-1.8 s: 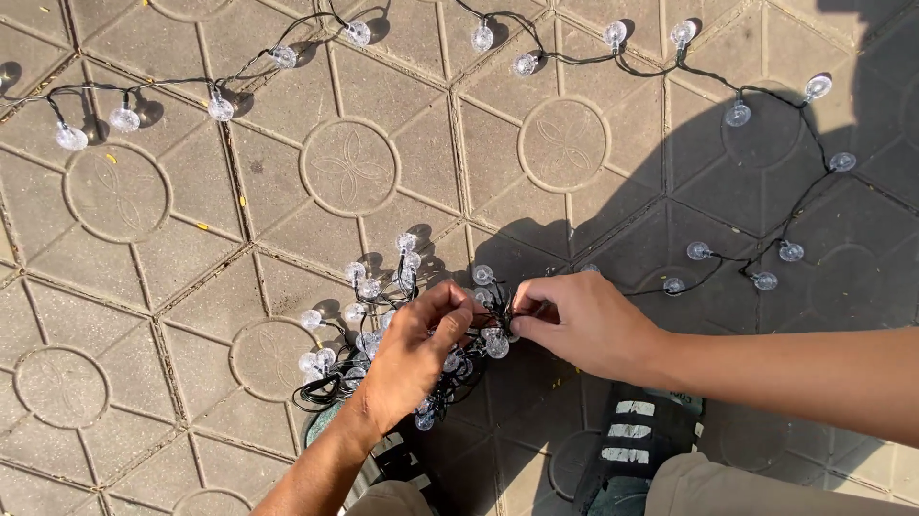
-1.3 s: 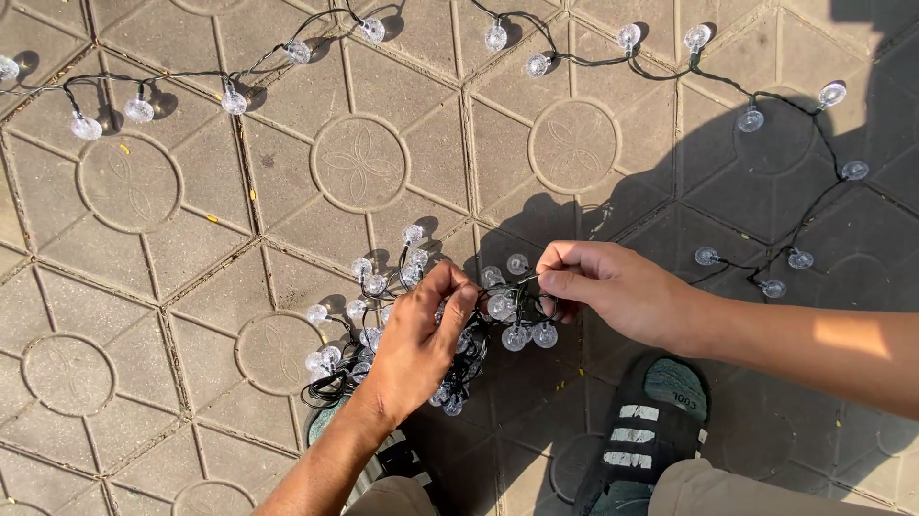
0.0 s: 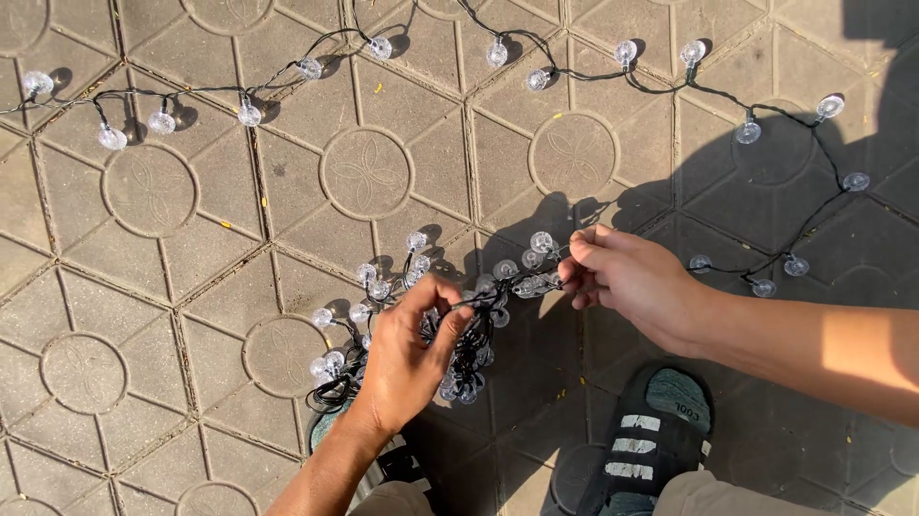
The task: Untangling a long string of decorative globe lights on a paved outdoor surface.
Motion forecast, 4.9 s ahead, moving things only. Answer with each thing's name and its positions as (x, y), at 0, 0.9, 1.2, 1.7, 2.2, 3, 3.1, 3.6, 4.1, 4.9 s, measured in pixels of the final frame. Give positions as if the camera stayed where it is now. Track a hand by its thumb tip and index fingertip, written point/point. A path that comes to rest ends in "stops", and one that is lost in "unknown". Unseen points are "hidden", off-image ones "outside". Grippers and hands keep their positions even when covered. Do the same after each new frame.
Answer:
string of clear globe lights with dark wire: (459, 327) (475, 328) (474, 318) (470, 329) (463, 327) (457, 329) (457, 326) (437, 323) (474, 330) (492, 329)
left hand: (469, 307)/(460, 315) (496, 320)/(495, 294) (495, 308)/(467, 296) (504, 311)/(489, 302) (478, 303)/(484, 265) (459, 265)/(471, 240) (450, 259)/(470, 242) (387, 255)/(442, 231) (479, 272)/(484, 237) (504, 348)/(484, 301)
right hand: (575, 246)/(571, 262) (546, 288)/(537, 282) (559, 303)/(532, 273) (561, 285)/(534, 261) (552, 273)/(561, 291) (528, 230)/(495, 217) (532, 220)/(503, 196) (528, 236)/(501, 220) (707, 268)/(732, 310) (604, 328)/(589, 306)

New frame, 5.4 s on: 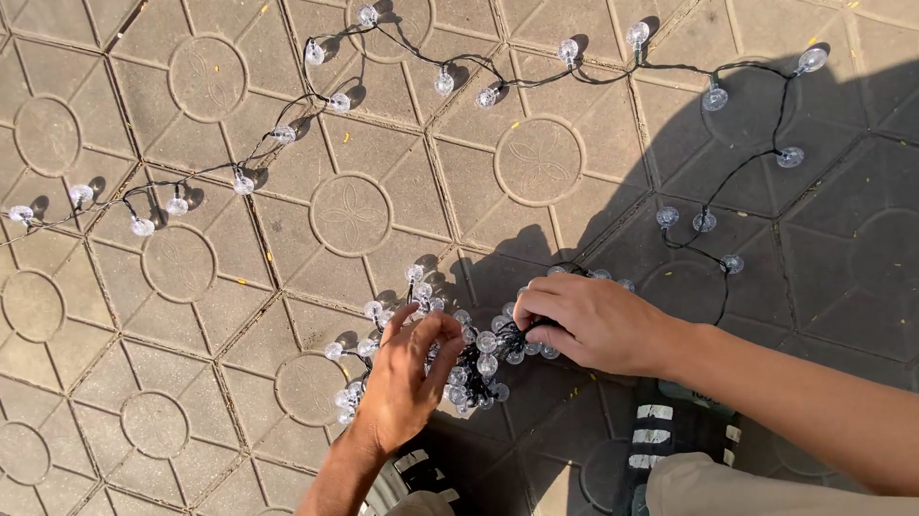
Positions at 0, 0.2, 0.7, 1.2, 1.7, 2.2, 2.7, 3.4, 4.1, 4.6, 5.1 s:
string of clear globe lights with dark wire: (471, 351) (479, 346) (491, 337) (482, 339) (487, 305) (481, 308) (479, 303) (471, 287) (434, 290) (448, 265) (447, 219)
left hand: (463, 342)/(459, 343) (504, 359)/(495, 317) (509, 348)/(507, 310) (499, 329)/(501, 335) (471, 267)/(476, 259) (464, 227)/(483, 257) (453, 284)/(459, 256) (398, 278)/(395, 273) (408, 370)/(387, 339) (345, 271)/(363, 263) (201, 212)/(201, 242)
right hand: (531, 333)/(528, 332) (541, 324)/(535, 325) (571, 323)/(567, 339) (537, 336)/(521, 326) (531, 256)/(545, 267) (521, 240)/(527, 243) (589, 162)/(579, 180) (609, 167)/(591, 173) (451, 312)/(436, 268) (493, 227)/(501, 233) (600, 131)/(596, 139)

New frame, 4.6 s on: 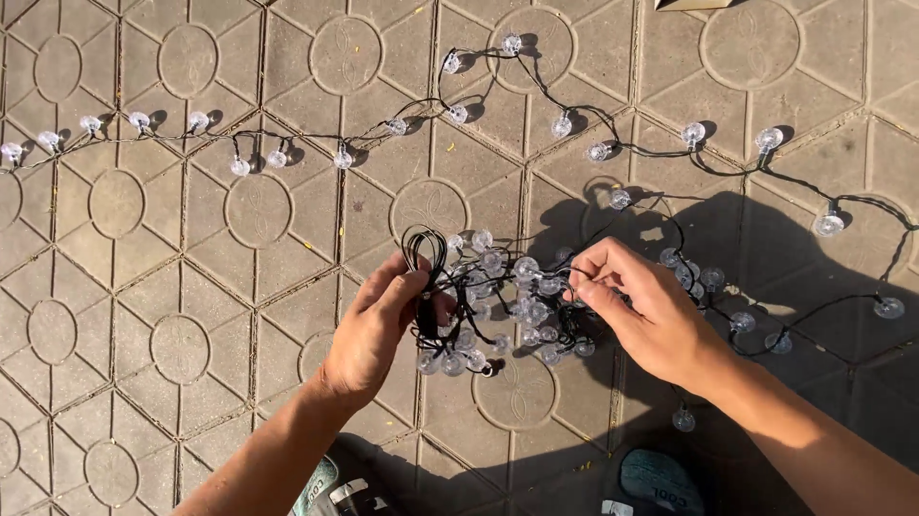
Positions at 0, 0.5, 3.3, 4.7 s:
string of clear globe lights with dark wire: (524, 304) (546, 262) (497, 210) (565, 323)
left hand: (425, 277)/(442, 273) (337, 186)/(328, 213) (474, 181)/(465, 196) (322, 166)/(352, 163)
right hand: (580, 282)/(586, 291) (715, 224)/(707, 231) (536, 217)/(517, 205) (539, 142)/(525, 173)

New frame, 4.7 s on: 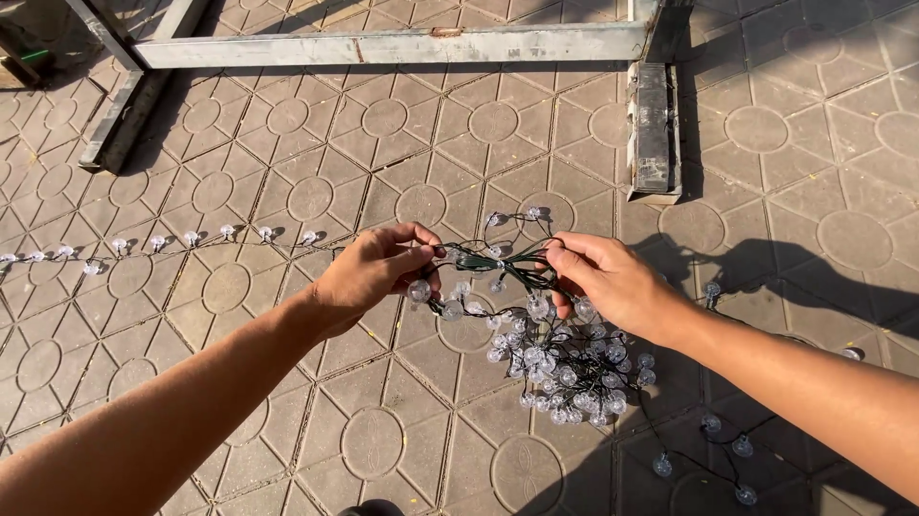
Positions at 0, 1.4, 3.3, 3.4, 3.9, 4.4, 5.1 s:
string of clear globe lights with dark wire: (567, 361) (552, 366) (553, 374) (536, 366) (531, 356) (537, 360) (533, 363)
left hand: (432, 253)/(447, 254) (296, 312)/(273, 330) (153, 419)/(174, 410) (168, 429)/(189, 424) (376, 380)/(373, 351) (419, 410)/(432, 404) (476, 377)/(480, 347)
right hand: (553, 252)/(543, 270) (635, 180)/(620, 196) unknown

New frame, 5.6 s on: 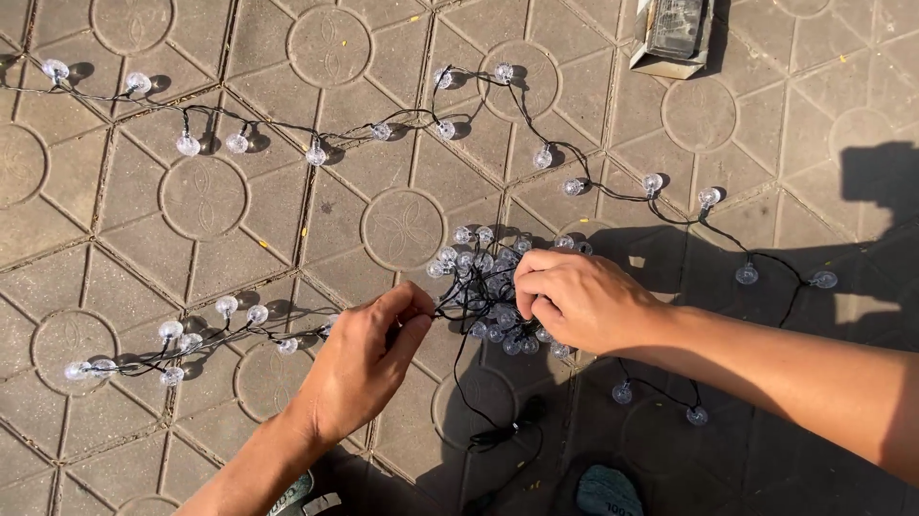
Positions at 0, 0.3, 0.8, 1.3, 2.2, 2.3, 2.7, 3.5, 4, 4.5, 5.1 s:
string of clear globe lights with dark wire: (500, 294) (497, 300) (513, 311) (509, 323) (497, 309) (497, 309) (496, 306) (528, 307) (529, 312) (521, 308) (529, 304)
left hand: (428, 317)/(425, 330) (443, 360)/(445, 370) (400, 405)/(403, 416) (413, 355)/(456, 303) (469, 357)/(465, 352) (469, 363)/(457, 361) (461, 319)/(451, 320) (468, 405)/(469, 409) (494, 318)/(502, 304) (480, 292)/(482, 298) (454, 321)/(448, 324)
right hand: (540, 294)/(537, 316) (507, 314)/(486, 301) (520, 276)/(538, 301) (524, 304)/(537, 344) (507, 339)/(511, 343) (511, 325)/(521, 335) (503, 356)/(522, 342) (592, 144)/(567, 158) (633, 166)/(624, 201) (551, 331)/(552, 343) (476, 470)/(471, 472)

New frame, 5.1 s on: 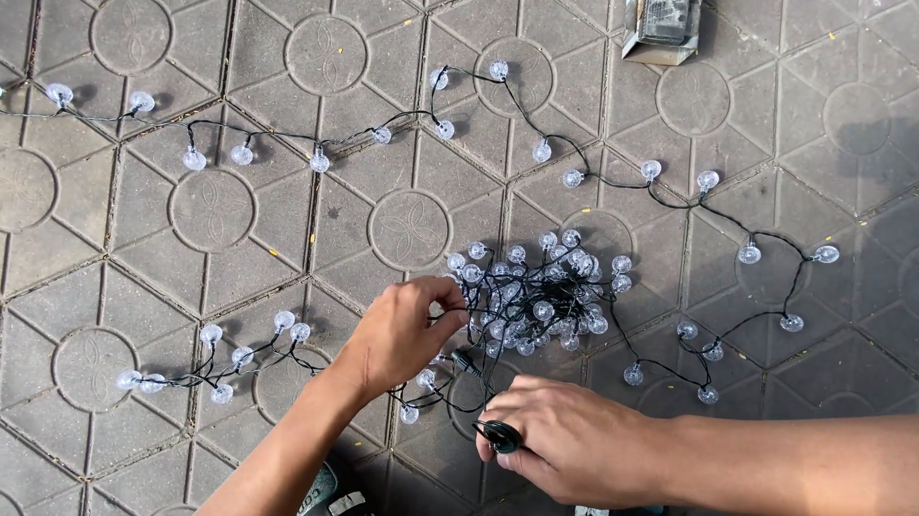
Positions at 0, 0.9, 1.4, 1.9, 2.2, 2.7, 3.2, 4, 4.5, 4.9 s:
string of clear globe lights with dark wire: (534, 294) (533, 296) (520, 299) (544, 298) (563, 304) (549, 299) (559, 288) (577, 290) (575, 293) (583, 279)
left hand: (462, 315)/(456, 318) (479, 400)/(481, 399) (428, 474)/(452, 434) (441, 499)/(442, 495) outside (406, 429)/(432, 434) (404, 272)/(417, 253) (577, 327)/(564, 306) (535, 287)/(539, 289) (526, 258)/(528, 265)
right hand: (493, 457)/(488, 459) (481, 488)/(462, 430) (511, 329)/(523, 330) (597, 293)/(581, 292) (639, 259)/(613, 250) (646, 283)/(656, 242) (546, 323)/(543, 309) (580, 311)/(580, 304) (616, 301)/(601, 306) (652, 347)/(634, 352)

